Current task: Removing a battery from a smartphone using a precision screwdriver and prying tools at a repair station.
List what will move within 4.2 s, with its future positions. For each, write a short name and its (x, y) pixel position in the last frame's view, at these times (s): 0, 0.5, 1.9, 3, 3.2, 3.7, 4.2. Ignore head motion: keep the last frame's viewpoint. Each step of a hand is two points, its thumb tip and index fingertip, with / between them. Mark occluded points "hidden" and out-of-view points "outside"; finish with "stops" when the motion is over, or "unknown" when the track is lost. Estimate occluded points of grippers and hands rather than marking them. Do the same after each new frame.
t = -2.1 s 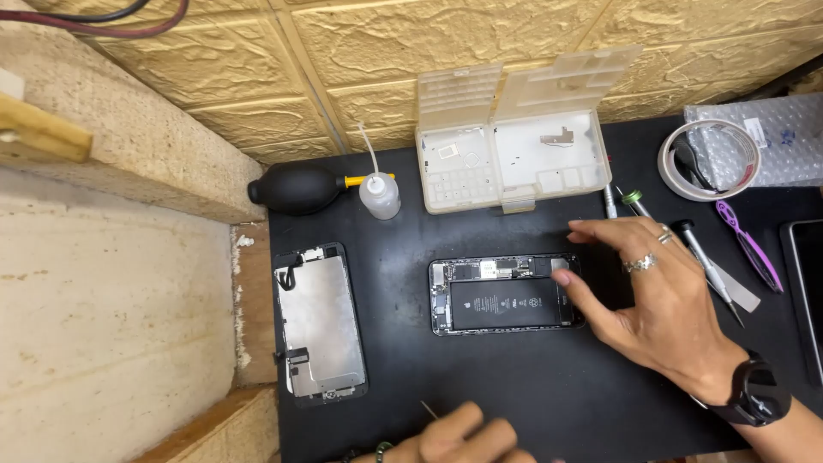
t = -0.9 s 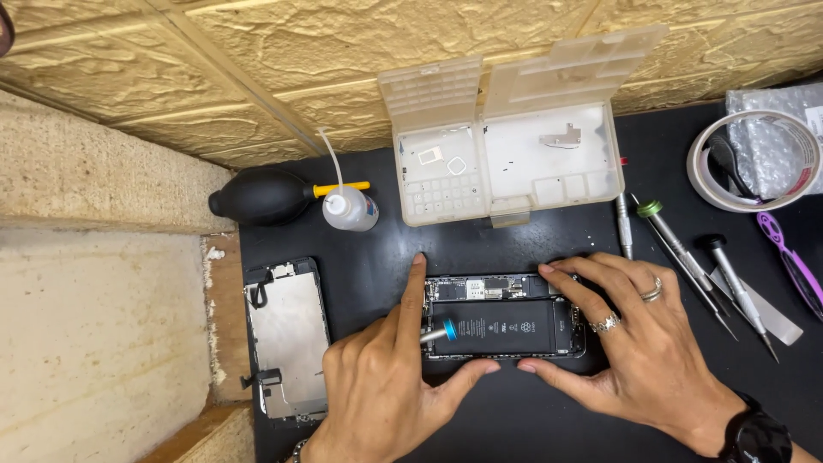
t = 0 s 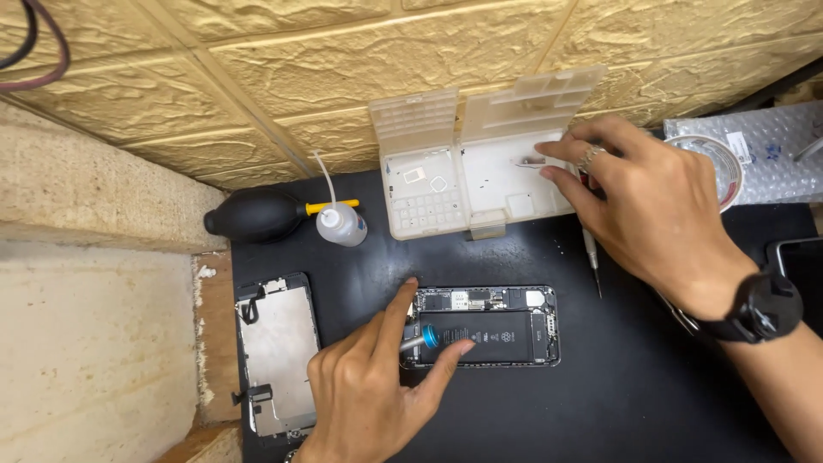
blue-capped precision screwdriver: (410, 343) (418, 348) (424, 353) stops
small metal connector bracket: (534, 161) (523, 161) (524, 249) (529, 249) (525, 250) (526, 249) (509, 246)
left hand: (469, 339)/(410, 281) (467, 337)/(415, 289) (464, 336)/(421, 294) (486, 362)/(418, 282) stops
right hand: (550, 171)/(546, 145) (531, 164)/(534, 157) (545, 253)/(534, 249) (562, 254)/(554, 235) (530, 286)/(528, 246) (529, 299)/(535, 247) (550, 281)/(544, 242)

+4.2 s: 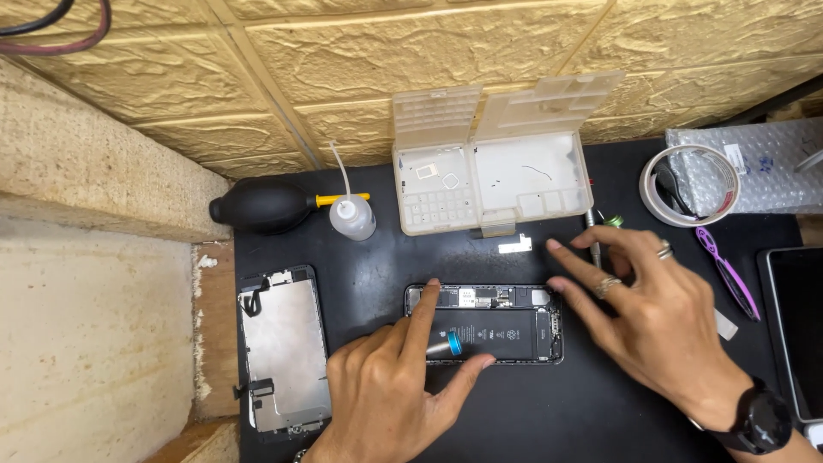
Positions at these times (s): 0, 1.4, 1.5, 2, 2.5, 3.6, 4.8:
left hand: (492, 353)/(431, 281) (491, 351)/(435, 285) (490, 352)/(434, 283) (485, 347)/(432, 283) (483, 345)/(433, 286) (481, 344)/(434, 285) (465, 332)/(437, 293)
right hand: (556, 281)/(553, 242) (573, 240)/(570, 229) (576, 245)/(574, 230) (559, 247)/(566, 238) (562, 249)/(558, 223) (557, 244)/(560, 232) unknown

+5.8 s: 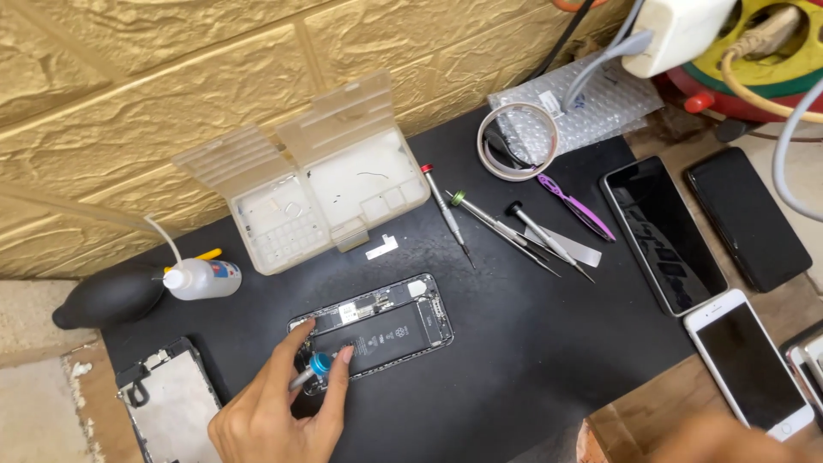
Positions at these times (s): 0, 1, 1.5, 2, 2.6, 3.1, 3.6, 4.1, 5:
blue-capped precision screwdriver: (304, 377) (260, 420) (226, 445) (212, 447) outside (530, 350) (538, 288) (539, 290) (541, 283)
left hand: (343, 341)/(312, 323) (277, 350)/(268, 412) (233, 360)/(233, 447) (220, 368)/(224, 446) outside (359, 437)/(331, 388) (326, 398)/(276, 322) (324, 401)/(291, 338) (387, 362)/(361, 311)
right hand: outside (508, 349)/(512, 349) (497, 324)/(502, 329) (504, 322)/(510, 330) (462, 462)/(450, 416) (554, 330)/(546, 335) (568, 265)/(560, 267) (542, 275)/(551, 270) (539, 275)/(547, 268)

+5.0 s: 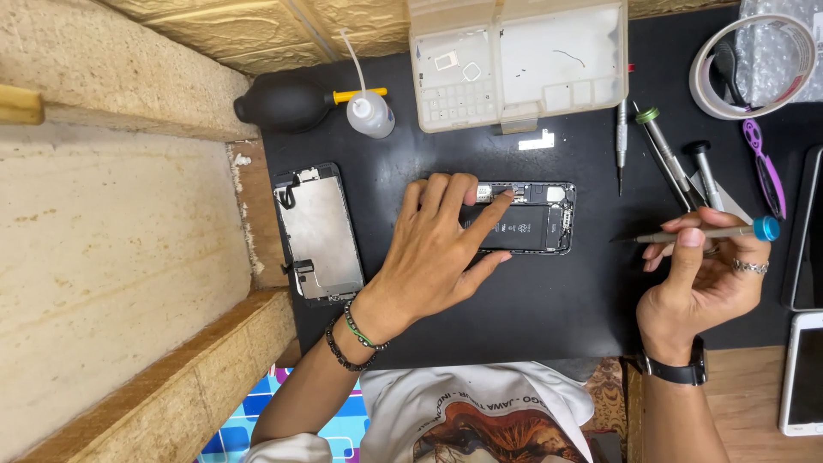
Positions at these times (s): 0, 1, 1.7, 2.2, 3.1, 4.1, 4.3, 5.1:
blue-capped precision screwdriver: (701, 234) (655, 215) (650, 201) (642, 215) stops
left hand: (509, 249)/(507, 196) (494, 254)/(488, 190) (480, 264)/(461, 180) (479, 265)/(457, 187) (475, 264)/(455, 188) stops
right hand: (695, 224)/(706, 220) (641, 213)/(647, 210) (644, 195)/(662, 194) (582, 228)/(595, 218) (501, 205)/(506, 196) (499, 210)/(501, 196) (500, 207)/(503, 195) (499, 212)/(500, 208)

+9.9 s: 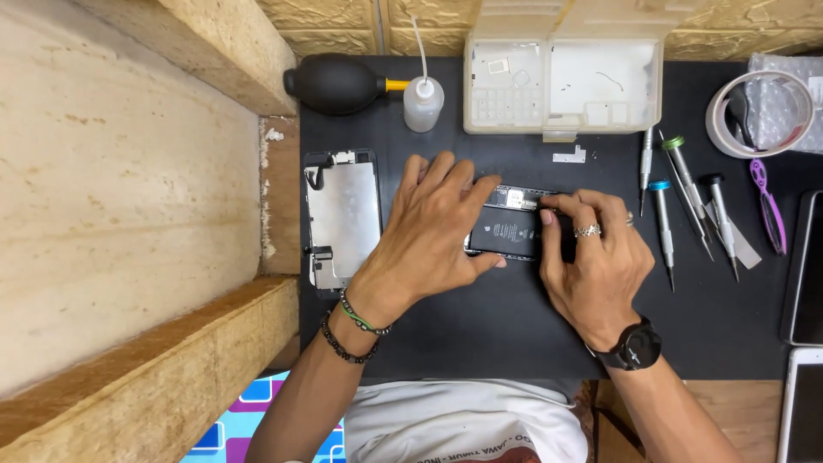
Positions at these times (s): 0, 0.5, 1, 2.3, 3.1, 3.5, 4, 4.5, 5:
right hand: (555, 203)/(552, 201) (540, 201)/(544, 199) (537, 199)/(541, 210) (528, 203)/(535, 215) (529, 202)/(541, 219) (532, 197)/(536, 199) (536, 198)/(535, 199) (558, 196)/(549, 206) (534, 201)/(534, 212)

